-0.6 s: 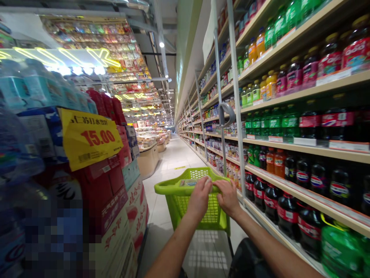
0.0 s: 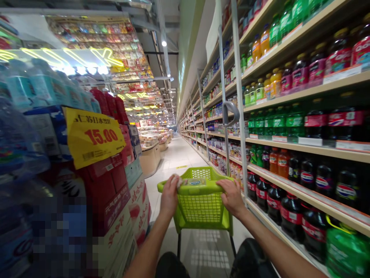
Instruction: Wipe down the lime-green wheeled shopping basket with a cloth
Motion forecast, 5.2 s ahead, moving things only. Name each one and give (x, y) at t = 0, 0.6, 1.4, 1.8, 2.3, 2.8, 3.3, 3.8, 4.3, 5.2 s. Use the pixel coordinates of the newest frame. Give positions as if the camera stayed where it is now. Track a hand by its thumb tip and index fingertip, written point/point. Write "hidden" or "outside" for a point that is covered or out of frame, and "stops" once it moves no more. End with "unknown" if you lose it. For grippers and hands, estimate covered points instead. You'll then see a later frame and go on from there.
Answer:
lime-green wheeled shopping basket: (201, 201) (204, 200) (203, 200) (201, 199) (197, 199) (196, 201) stops
small whitish cloth: (177, 181) (165, 183) (187, 179) (217, 182) (193, 187) (219, 176) (211, 179) (205, 178) (201, 185) (223, 173)
left hand: (175, 188)/(179, 178) (165, 187)/(167, 178) (182, 187)/(187, 177) (209, 188)/(214, 176) (190, 198)/(187, 180) (185, 192)/(180, 181) (184, 194)/(179, 182) (187, 193)/(182, 182) (190, 193)/(185, 182) (191, 193)/(186, 182)
right hand: (225, 194)/(216, 184) (229, 191)/(221, 183) (227, 192)/(219, 184) (226, 189)/(219, 183) (195, 193)/(191, 183) (221, 179)/(216, 171) (216, 182)/(209, 175) (208, 188)/(204, 180) (210, 191)/(201, 180) (225, 178)/(217, 171)

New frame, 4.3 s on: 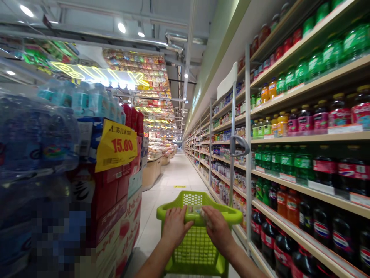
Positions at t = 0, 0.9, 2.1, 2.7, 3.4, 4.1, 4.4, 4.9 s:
lime-green wheeled shopping basket: (197, 232) (195, 231) (202, 230) (205, 231) (205, 232) (200, 230) (195, 232) (188, 236)
small whitish cloth: (203, 214) (227, 204) (197, 208) (219, 204) (200, 207) (209, 206) (217, 205) (225, 213)
left hand: (191, 221)/(187, 207) (191, 220)/(188, 207) (190, 216)/(183, 212) (192, 222)/(187, 216) (195, 223)/(192, 220) (207, 224)/(201, 220) (203, 229)/(197, 217) (205, 236)/(198, 220)
right hand: (212, 223)/(204, 207) (229, 211)/(221, 201) (205, 215)/(197, 203) (216, 207)/(210, 198) (208, 213)/(200, 205) (216, 213)/(208, 204) (219, 213)/(212, 204) (230, 219)/(220, 210)

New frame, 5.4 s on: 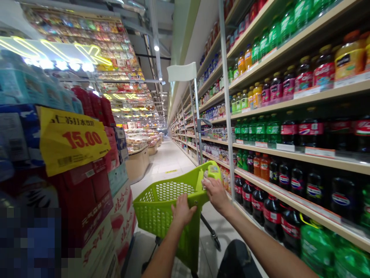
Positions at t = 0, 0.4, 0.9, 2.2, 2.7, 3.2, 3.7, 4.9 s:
small whitish cloth: (205, 179) (202, 181) (208, 180) (225, 176) (213, 179) (211, 187) (218, 185) (177, 220)
left hand: (194, 207)/(187, 194) (189, 214)/(183, 196) (190, 220)/(187, 199) (189, 212)/(186, 197) (186, 223)/(184, 201) (187, 224)/(184, 202) (186, 225)/(184, 203) (183, 220)/(184, 215)
right hand: (208, 187)/(202, 182) (205, 187)/(199, 182) (208, 186)/(203, 182) (229, 182)/(222, 174) (219, 194)/(210, 188) (218, 199)/(208, 194) (223, 195)/(214, 189) (184, 233)/(179, 213)

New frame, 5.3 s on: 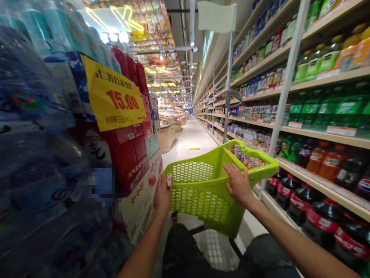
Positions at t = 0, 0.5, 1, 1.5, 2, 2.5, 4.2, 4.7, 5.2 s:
lime-green wheeled shopping basket: (211, 188) (211, 187) (210, 188) (210, 184) (210, 182) (211, 180) (216, 180) (210, 179) (210, 180)
small whitish cloth: (169, 181) (174, 187) (183, 200) (168, 193) (189, 199) (201, 191) (235, 186) (257, 167) (246, 186)
left hand: (167, 189)/(168, 178) (166, 197)/(172, 183) (183, 192)/(190, 191) (155, 188)/(158, 185) (172, 190)/(175, 179) (181, 190)/(188, 178) (239, 185)/(244, 184) (207, 190)/(204, 176) (205, 197)/(204, 179)
right hand: (230, 182)/(224, 167) (234, 184)/(227, 176) (185, 215)/(180, 195) (166, 205)/(165, 205) (188, 204)/(182, 202) (202, 200)/(195, 197) (239, 198)/(236, 184) (261, 177)/(250, 169) (251, 190)/(241, 185)

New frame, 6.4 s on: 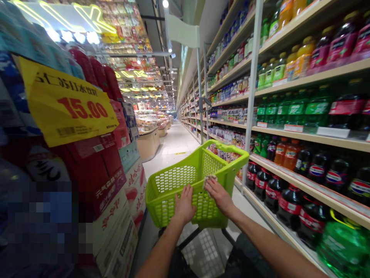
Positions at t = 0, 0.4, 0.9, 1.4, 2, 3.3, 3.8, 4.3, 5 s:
small whitish cloth: (209, 182) (196, 186) (185, 204) (164, 213) (176, 191) (203, 181) (214, 194) (223, 179) (233, 158)
left hand: (191, 207)/(190, 187) (179, 211)/(179, 191) (160, 218)/(162, 197) (147, 213)/(154, 196) (157, 209)/(163, 192) (177, 203)/(182, 186) (188, 205)/(192, 185) (188, 209)/(191, 187) (188, 211)/(191, 187)
right hand: (212, 193)/(204, 188) (199, 198)/(191, 194) (183, 211)/(176, 208) (160, 227)/(156, 224) (179, 208)/(172, 205) (204, 192)/(196, 187) (214, 198)/(207, 194) (226, 187)/(218, 181) (233, 164)/(225, 158)

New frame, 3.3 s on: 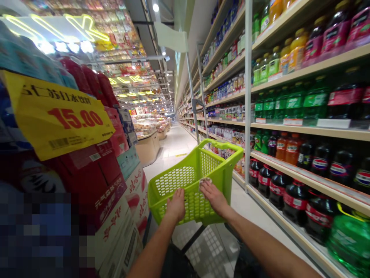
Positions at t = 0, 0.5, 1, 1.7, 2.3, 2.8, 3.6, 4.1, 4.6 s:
lime-green wheeled shopping basket: (194, 185) (192, 192) (192, 193) (191, 196) (191, 198) (191, 199) (191, 199) (193, 196) (196, 194)
small whitish cloth: (205, 183) (216, 197) (225, 180) (233, 157) (220, 169) (207, 180) (215, 168) (210, 173) (201, 180)
left hand: (179, 209)/(183, 190) (191, 210)/(193, 189) (191, 214)/(193, 190) (190, 217)/(192, 191) (190, 219)/(193, 192) (191, 220)/(192, 193) (186, 218)/(183, 193) (189, 218)/(185, 194) (187, 221)/(181, 196)
right hand: (205, 195)/(198, 191) (217, 200)/(209, 196) (228, 188)/(220, 183) (233, 164)/(225, 159) unknown

